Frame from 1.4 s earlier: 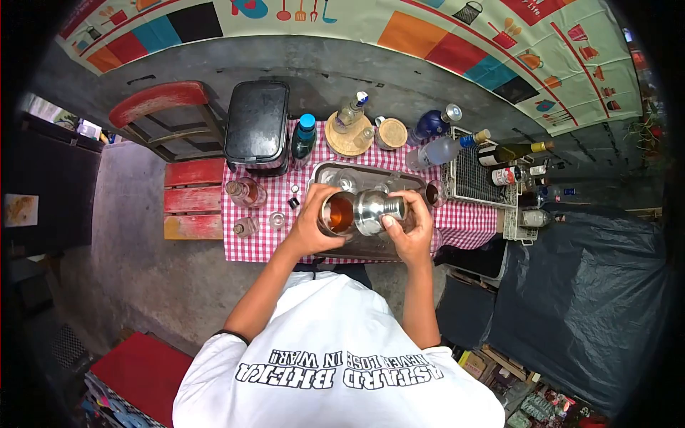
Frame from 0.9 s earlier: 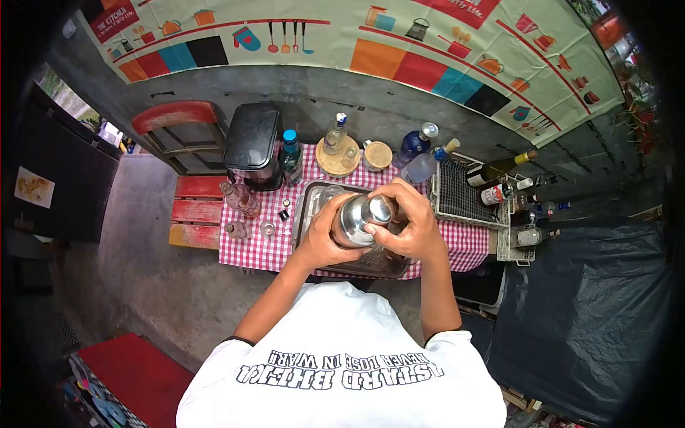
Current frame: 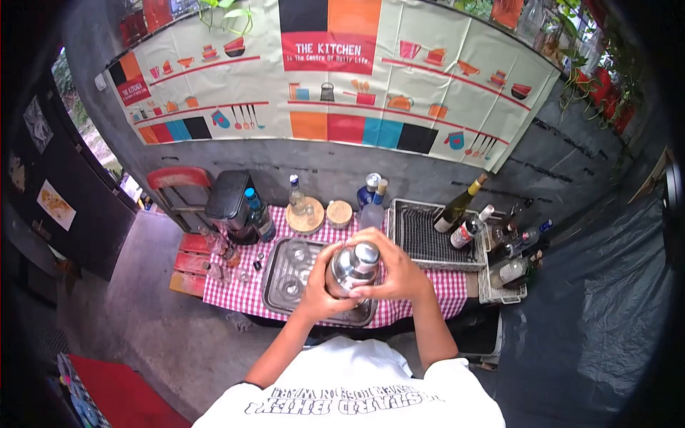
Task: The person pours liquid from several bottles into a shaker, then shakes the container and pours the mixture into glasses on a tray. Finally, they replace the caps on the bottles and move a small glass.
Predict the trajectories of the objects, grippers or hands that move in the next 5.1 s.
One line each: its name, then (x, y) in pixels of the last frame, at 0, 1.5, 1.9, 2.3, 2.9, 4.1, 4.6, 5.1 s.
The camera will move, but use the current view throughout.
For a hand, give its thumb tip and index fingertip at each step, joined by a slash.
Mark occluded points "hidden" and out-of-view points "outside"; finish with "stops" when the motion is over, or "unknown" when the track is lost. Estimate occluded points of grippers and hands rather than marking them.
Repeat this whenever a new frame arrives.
steel cocktail shaker body: (342, 278) (254, 231) (224, 230) (216, 239) (251, 243) (345, 261) (324, 253) (295, 244)
steel shaker strainer lid: (354, 264) (264, 219) (234, 221) (224, 230) (260, 233) (361, 245) (332, 236) (308, 227)
small steel shaker cap: (366, 255) (274, 208) (243, 212) (232, 220) (267, 222) (373, 232) (338, 217) (319, 214)
left hand: (360, 297)/(339, 243) (274, 248)/(252, 205) (242, 253)/(228, 201) (225, 266)/(229, 206) (259, 272)/(267, 206) (354, 291)/(360, 246) (342, 286)/(340, 239) (306, 267)/(295, 239)
right hand: (354, 298)/(351, 244) (245, 230)/(271, 202) (211, 235)/(239, 202) (201, 246)/(220, 213) (240, 250)/(254, 214) (347, 268)/(346, 225) (322, 260)/(332, 198) (289, 244)/(323, 204)

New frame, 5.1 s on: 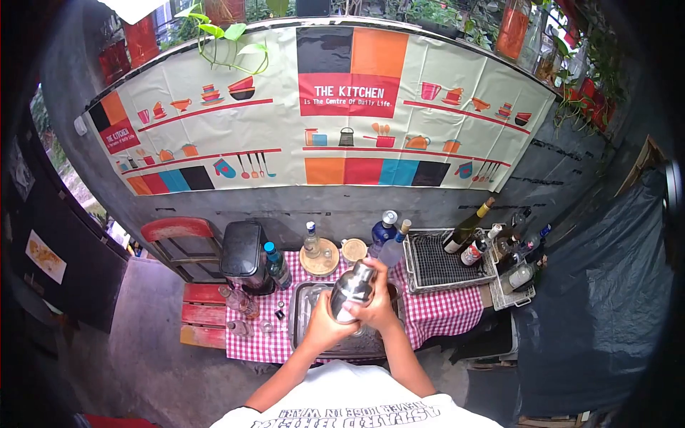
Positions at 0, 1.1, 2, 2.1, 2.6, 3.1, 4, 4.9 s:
steel cocktail shaker body: (347, 303) (396, 321) (403, 312) (406, 310) (403, 324) (372, 310) (339, 314) (395, 300)
steel shaker strainer lid: (356, 285) (401, 317) (422, 298) (420, 302) (412, 322) (397, 314) (350, 306) (420, 302)
small steel shaker cap: (365, 270) (407, 313) (436, 291) (432, 297) hidden hidden (357, 301) (408, 301)
left hand: (360, 322)/(342, 296) (409, 336)/(400, 305) (410, 328)/(396, 299) (409, 327)/(396, 297) (407, 339)/(397, 305) (390, 318)/(371, 298) (338, 297)/(357, 294) (399, 289)/(384, 287)
right hand: (344, 306)/(368, 260) (388, 337)/(413, 305) (419, 308)/(434, 282) (417, 315)/(436, 284) (421, 315)/(418, 305) (398, 305)/(389, 298) (338, 294)/(338, 285) (430, 289)/(421, 288)

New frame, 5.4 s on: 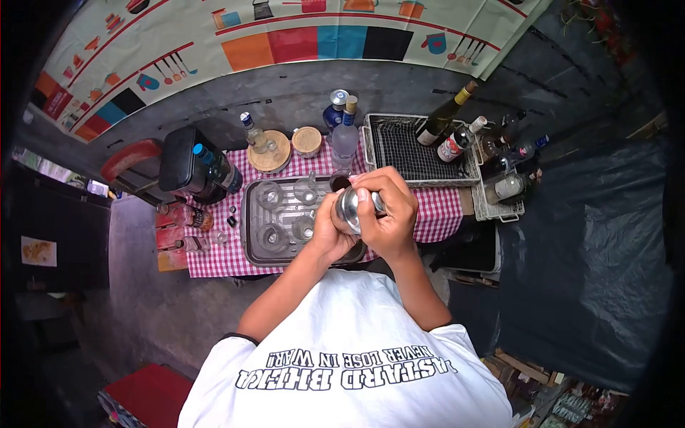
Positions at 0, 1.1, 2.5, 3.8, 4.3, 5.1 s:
steel cocktail shaker body: (345, 214) (317, 206) (335, 214) (267, 206) (233, 220) (314, 207)
steel shaker strainer lid: (358, 208) (352, 194) (368, 201) (304, 198) (248, 206) (341, 206)
small steel shaker cap: (374, 202) hidden (383, 194) hidden (264, 197) (317, 202)
left hand: (337, 189)/(359, 191) (317, 225)/(317, 199) (342, 244)/(333, 196) (275, 227)/(252, 189) (259, 251)/(253, 198) (319, 226)/(297, 187)
right hand: (363, 190)/(361, 188) (367, 168)/(357, 171) (388, 174)/(375, 175) (329, 183)/(316, 176) (232, 193)/(234, 181) (358, 197)/(345, 190)

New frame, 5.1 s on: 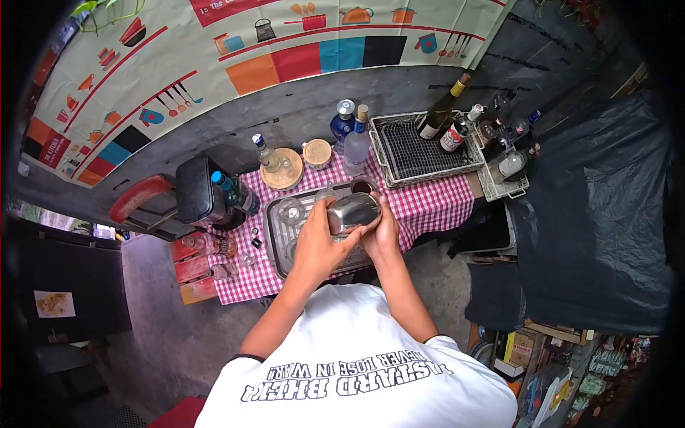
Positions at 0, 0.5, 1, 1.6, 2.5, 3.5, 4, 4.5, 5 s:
steel cocktail shaker body: (348, 214) (372, 231) (364, 222) (347, 219) (260, 254) (328, 240) (370, 227) (380, 225) (378, 228)
steel shaker strainer lid: (372, 209) (381, 218) (386, 199) (372, 192) (265, 244) (334, 227) (374, 213) (385, 209) (380, 211)
small steel shaker cap: (362, 207) (390, 206) (397, 185) (381, 179) (255, 241) (342, 217) (389, 201) (400, 197) (417, 190)
left hand: (360, 230)/(332, 198) (387, 250)/(368, 207) (382, 242)/(347, 211) (364, 245)/(323, 217) (277, 273)/(255, 235) (348, 256)/(324, 215) (389, 243)/(363, 202) (397, 241)/(372, 201) (398, 242)/(367, 203)
right hand: (384, 198)/(370, 194) (384, 216)/(381, 196) (403, 181)/(387, 174) (379, 182)/(371, 169) (246, 261)/(247, 233) (332, 236)/(337, 211) (382, 220)/(386, 196) (399, 216)/(397, 191) (418, 215)/(408, 185)

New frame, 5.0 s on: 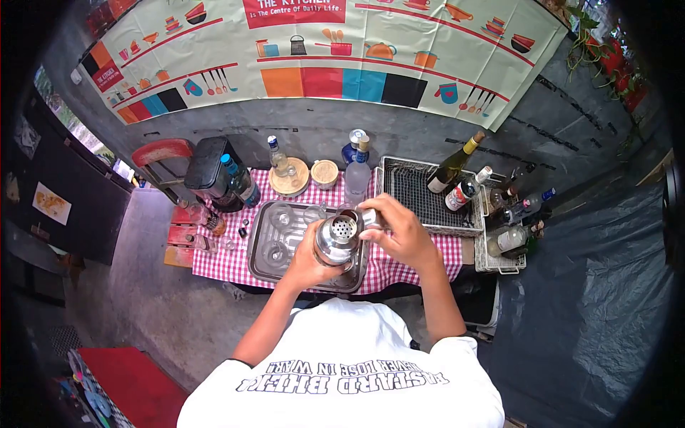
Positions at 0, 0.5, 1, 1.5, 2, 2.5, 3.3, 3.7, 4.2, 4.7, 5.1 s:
steel cocktail shaker body: (333, 247) (333, 250) (328, 248) (341, 247) (355, 252) (354, 276) (355, 274) (355, 275) (356, 277) (353, 279) (351, 280)
steel shaker strainer lid: (340, 232) (337, 236) (330, 233) (343, 231) (358, 237) (351, 265) (348, 263) (349, 264) (350, 267) (347, 269) (345, 270)
small steel shaker cap: (371, 218) (400, 244) (399, 243) stops
left hand: (347, 267)/(331, 221) (347, 268)/(328, 225) (346, 265)/(323, 226) (361, 263)/(337, 227) (364, 277)/(344, 235) (272, 278)/(273, 258) (261, 281)/(255, 257) stops
right hand: (358, 239)/(363, 210) (393, 250)/(400, 238) (393, 249)/(402, 234) (366, 267)/(378, 217) (337, 268)/(364, 221) (348, 288)/(352, 251) (350, 287)/(348, 249) (351, 289)/(350, 253) (350, 292)/(352, 255) (349, 292)/(348, 255) (344, 295)/(345, 258)

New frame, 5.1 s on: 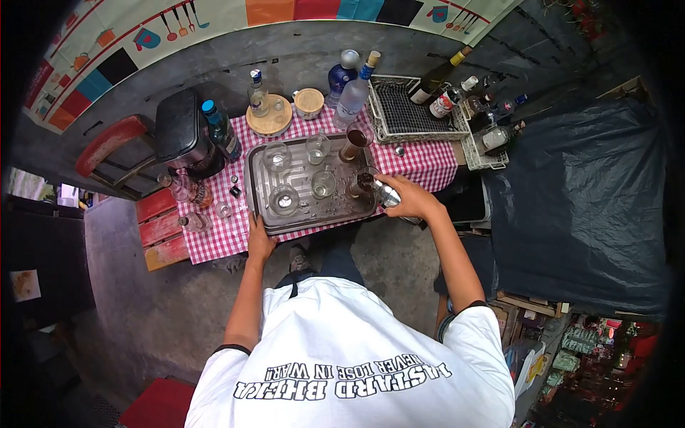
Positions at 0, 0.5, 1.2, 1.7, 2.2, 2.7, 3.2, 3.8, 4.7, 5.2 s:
steel cocktail shaker body: (391, 197) (394, 189) (397, 155) (387, 136) (385, 136) (386, 135) (400, 157) (393, 191) (394, 187) (394, 147)
steel shaker strainer lid: (381, 188) (384, 180) (387, 147) (376, 133) (374, 134) (375, 130) (388, 149) (382, 183) (384, 179) (383, 140)
right hand: (389, 214)/(377, 177) (393, 205)/(383, 170) (396, 169)/(383, 135) (392, 149)/(369, 124) (391, 149)/(365, 126) (388, 148)/(368, 121) (399, 171)/(384, 137) (393, 205)/(380, 173) (393, 200)/(380, 167) (393, 160)/(378, 128)

